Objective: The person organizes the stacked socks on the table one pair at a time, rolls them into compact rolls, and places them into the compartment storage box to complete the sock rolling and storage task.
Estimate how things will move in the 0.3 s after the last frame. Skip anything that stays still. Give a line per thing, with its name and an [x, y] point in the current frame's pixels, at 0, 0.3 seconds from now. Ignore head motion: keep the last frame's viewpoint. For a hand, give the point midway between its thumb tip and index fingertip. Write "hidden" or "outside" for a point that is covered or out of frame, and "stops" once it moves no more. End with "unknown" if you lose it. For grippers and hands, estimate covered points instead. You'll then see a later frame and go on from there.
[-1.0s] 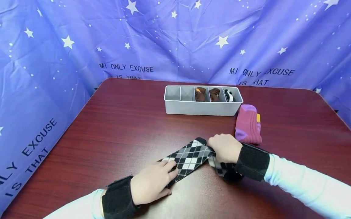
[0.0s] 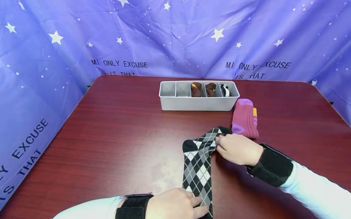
right hand: [222, 148] [211, 137]

